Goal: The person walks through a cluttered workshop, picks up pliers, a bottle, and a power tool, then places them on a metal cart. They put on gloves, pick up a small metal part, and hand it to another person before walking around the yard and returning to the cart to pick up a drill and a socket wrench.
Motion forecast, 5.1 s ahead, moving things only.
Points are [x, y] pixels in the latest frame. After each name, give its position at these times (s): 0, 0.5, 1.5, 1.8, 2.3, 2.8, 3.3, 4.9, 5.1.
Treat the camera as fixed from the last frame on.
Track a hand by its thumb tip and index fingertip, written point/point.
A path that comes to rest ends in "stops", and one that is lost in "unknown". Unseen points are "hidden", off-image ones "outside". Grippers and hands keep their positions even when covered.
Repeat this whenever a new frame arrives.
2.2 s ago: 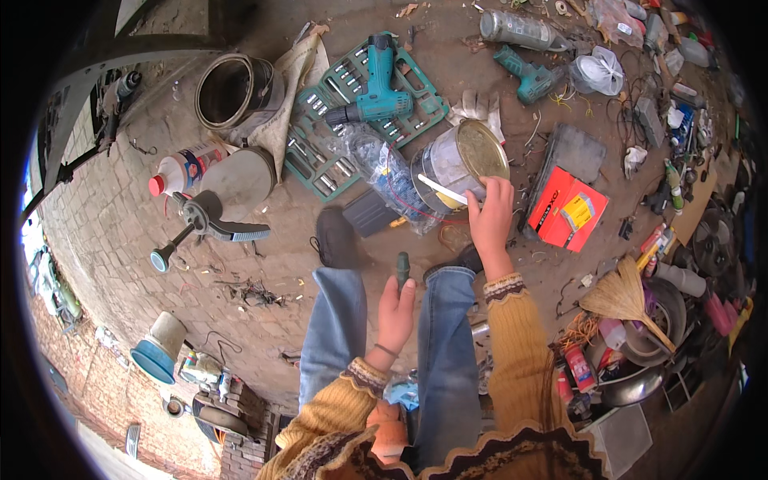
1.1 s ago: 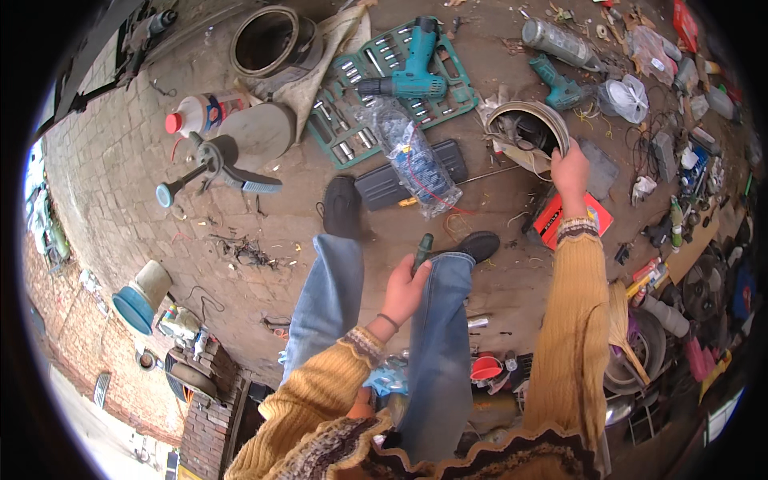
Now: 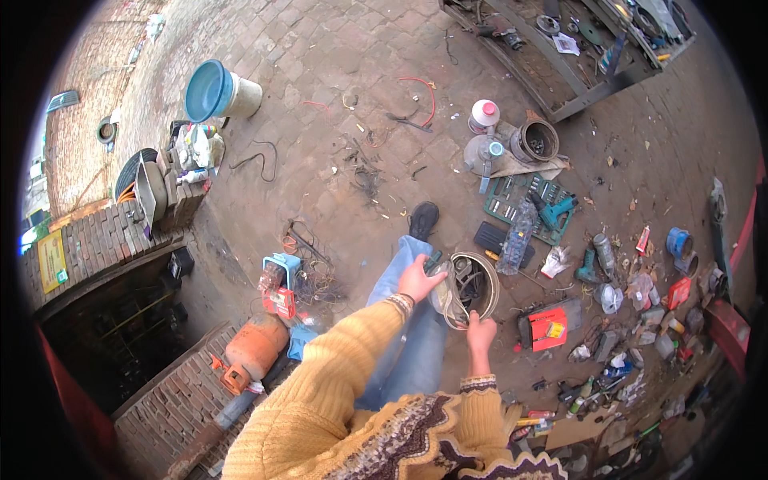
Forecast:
metal paint can with scrap: [466, 289] [400, 275] [279, 207] [275, 202] [275, 202] [275, 202] hidden hidden hidden
green-handled screwdriver: [432, 260] [380, 254] [298, 236] [284, 233] [290, 204] [293, 163] outside outside outside
left hand: [446, 274]/[426, 260] [389, 261]/[379, 257] [282, 221]/[287, 224] [287, 230]/[296, 233] [288, 209]/[298, 212] [296, 160]/[296, 162] outside outside outside
right hand: [473, 311]/[469, 322] [427, 297]/[431, 309] [371, 238]/[376, 240] [378, 249]/[385, 251] [306, 232]/[311, 232] [308, 185]/[304, 193] [460, 130]/[452, 130] [399, 65]/[397, 65] [404, 79]/[402, 80]

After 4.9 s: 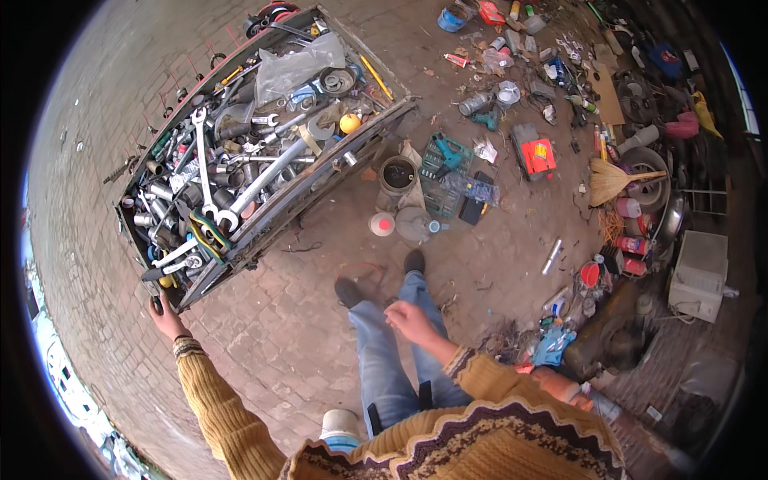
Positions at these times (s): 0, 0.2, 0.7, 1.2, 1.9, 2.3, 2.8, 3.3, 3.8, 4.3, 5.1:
left hand: [159, 293]/[154, 295] [147, 297]/[151, 289] [166, 294]/[167, 287] [166, 317]/[168, 309] [416, 295]/[418, 291] [426, 242]/[417, 251] [473, 254]/[468, 251] [496, 207]/[502, 203] [515, 221]/[515, 222] [516, 217]/[516, 217] [508, 211]/[507, 211]
right hand: [388, 313]/[385, 314] [400, 308]/[397, 309] [413, 300]/[410, 301] [399, 306]/[396, 307] [454, 299]/[439, 292] [516, 279]/[520, 250] [586, 286]/[566, 262] [559, 198]/[545, 201] [506, 208]/[505, 213] [498, 179]/[501, 182] [488, 161]/[489, 162]

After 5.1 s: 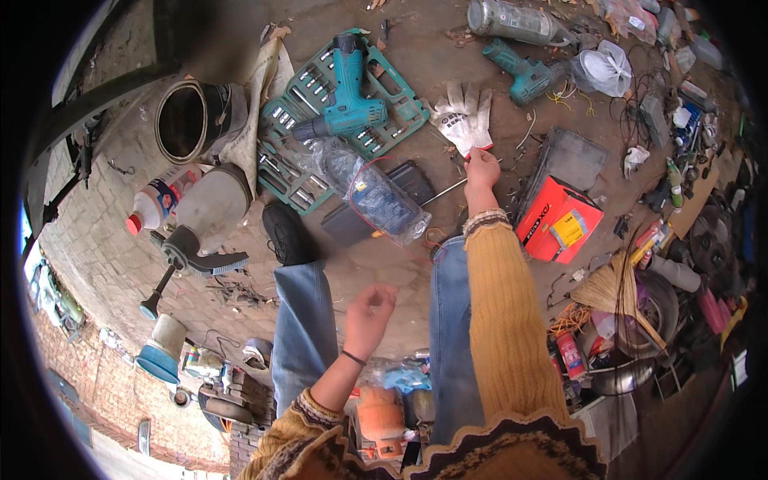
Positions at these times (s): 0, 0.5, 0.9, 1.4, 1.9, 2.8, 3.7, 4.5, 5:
white work glove with red cuff: [464, 120] [422, 236] [375, 260] [393, 253] [430, 276] [570, 468] [617, 425] hidden hidden
white work glove with red cuff: [635, 158] [635, 158] [635, 158] [635, 158] [635, 158] [635, 158] [635, 158] [621, 156] [673, 253]
left hand: [392, 298]/[394, 294] [411, 294]/[406, 277] [415, 317]/[420, 295] [410, 312]/[420, 299] [401, 316]/[401, 314] [510, 361]/[545, 320] [548, 381]/[579, 338] [621, 245]/[611, 233] [673, 257]/[660, 249]
right hand: [470, 146]/[470, 149] [457, 287]/[434, 280] [433, 299]/[430, 290] [410, 288]/[416, 282] [399, 301]/[411, 300] [520, 470]/[530, 464] [579, 441]/[583, 434] [619, 160]/[625, 155] [675, 260]/[677, 247]

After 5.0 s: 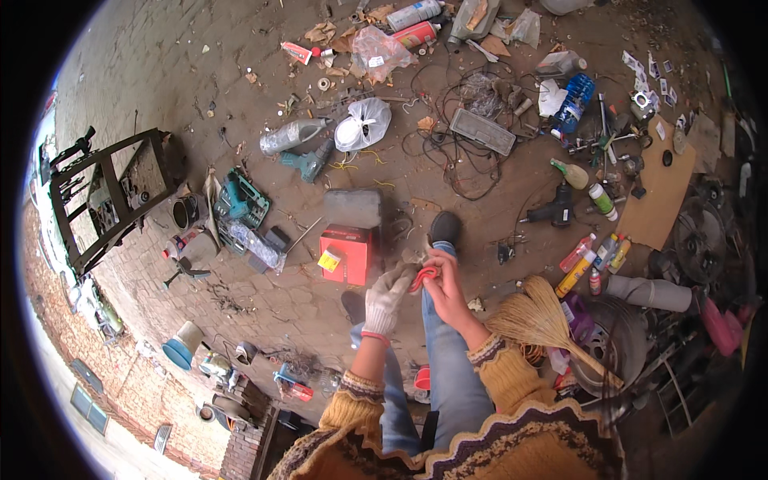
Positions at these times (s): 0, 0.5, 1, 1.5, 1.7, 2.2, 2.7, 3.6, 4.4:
white work glove with red cuff: [416, 271] [385, 294] [317, 331] [320, 335] [350, 311] [425, 282] [462, 258] [502, 170] [544, 194]
left hand: [400, 274]/[402, 268] [360, 308]/[367, 305] [316, 345]/[318, 337] [315, 363]/[313, 352] [353, 368]/[352, 363] [431, 318]/[418, 300] [469, 309]/[465, 283] [491, 234]/[481, 224] [564, 226]/[557, 216]
right hand: [426, 279]/[428, 265] [377, 313]/[399, 294] [330, 348]/[332, 341] [338, 337]/[340, 338] [376, 314]/[363, 317] [434, 287]/[417, 285] [468, 278]/[449, 281] [518, 148]/[493, 136] [545, 173]/[524, 165]

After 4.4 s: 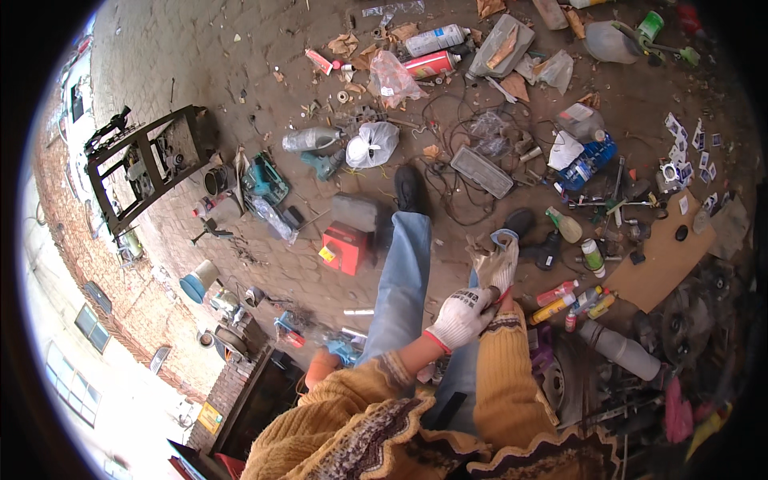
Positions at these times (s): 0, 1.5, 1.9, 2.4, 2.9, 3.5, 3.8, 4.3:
left hand: [493, 305]/[493, 293] [372, 227]/[382, 212] [357, 194]/[362, 185] [396, 171]/[413, 174] [399, 183]/[396, 168] [374, 163]/[374, 158] [387, 150]/[387, 149] [379, 104]/[377, 102]
right hand: [511, 243]/[491, 232] [370, 235]/[370, 221] [369, 217]/[366, 204] [420, 142]/[400, 128] [437, 117]/[400, 103] [403, 114]/[398, 110] [374, 130]/[395, 122] [439, 116]/[435, 116]

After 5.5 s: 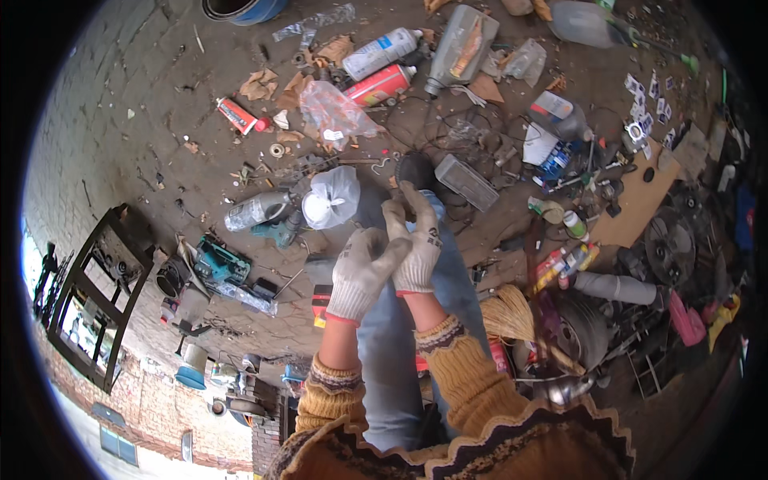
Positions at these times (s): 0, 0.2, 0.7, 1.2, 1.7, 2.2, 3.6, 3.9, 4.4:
small flat metal part: hidden hidden [499, 177] [510, 211] [513, 223] [519, 199] [461, 247] [455, 246] [453, 249]
left hand: [385, 236]/[381, 237] [431, 298]/[427, 288] [436, 266]/[429, 251] [453, 264]/[456, 255] [453, 253]/[458, 253] [447, 248]/[451, 245] [447, 243]/[459, 233] [443, 244]/[452, 231] [452, 255]/[452, 234]
right hand: [393, 211]/[405, 191] [419, 249]/[428, 230] [499, 190]/[499, 193] [523, 201]/[518, 191] [531, 213]/[521, 209] [536, 181]/[518, 171] [513, 234]/[486, 224] [512, 214]/[502, 205] [492, 151]/[505, 158]

